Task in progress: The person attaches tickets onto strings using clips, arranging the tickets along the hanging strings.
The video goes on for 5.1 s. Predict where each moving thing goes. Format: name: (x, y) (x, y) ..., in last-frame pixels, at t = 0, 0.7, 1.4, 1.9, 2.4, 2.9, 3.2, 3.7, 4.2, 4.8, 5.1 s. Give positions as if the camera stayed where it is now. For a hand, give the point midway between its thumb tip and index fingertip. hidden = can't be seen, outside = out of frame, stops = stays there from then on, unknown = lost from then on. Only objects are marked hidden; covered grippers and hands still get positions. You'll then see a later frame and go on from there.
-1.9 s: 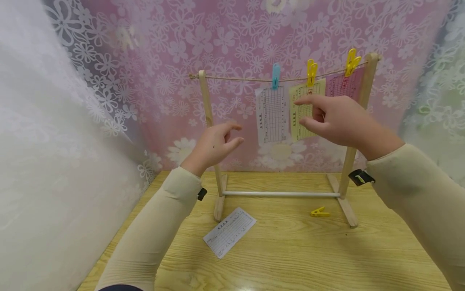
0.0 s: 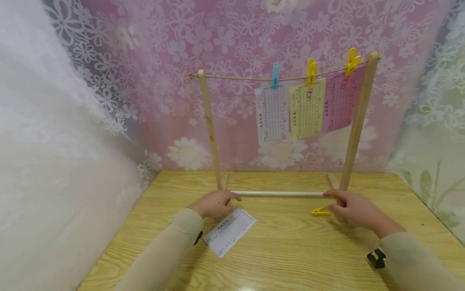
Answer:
white paper ticket: (230, 233) (230, 232) (231, 230) (238, 225) (235, 217) (232, 210) (231, 207) (230, 194) (229, 184) (227, 173) (226, 164)
yellow clothespin: (320, 213) (320, 213) (317, 212) (317, 213) (316, 206) (312, 198) (307, 195) (300, 181) (292, 166) (285, 149) (279, 138)
left hand: (243, 204) (243, 214) (238, 216) (237, 208) (233, 201) (229, 193) (227, 191) (225, 182) (223, 171) (220, 160) (219, 153)
right hand: (329, 200) (328, 210) (326, 213) (326, 213) (325, 205) (319, 197) (314, 194) (308, 178) (301, 162) (295, 145) (289, 133)

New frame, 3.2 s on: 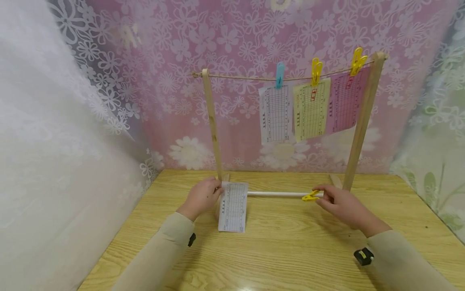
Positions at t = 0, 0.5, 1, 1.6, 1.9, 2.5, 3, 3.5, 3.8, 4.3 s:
white paper ticket: (233, 207) (233, 194) (232, 183) (230, 173) (230, 164) (231, 151) (233, 129) (232, 118) stops
yellow clothespin: (311, 196) (304, 181) (296, 166) (290, 149) (284, 138) (266, 105) (249, 75) (244, 79) stops
left hand: (229, 191) (227, 181) (226, 171) (223, 160) (222, 153) (223, 137) (224, 115) (224, 104) (227, 102) (228, 102)
right hand: (317, 195) (311, 179) (304, 163) (298, 145) (293, 133) (277, 102) (261, 70) (255, 74) (252, 75) (246, 74)

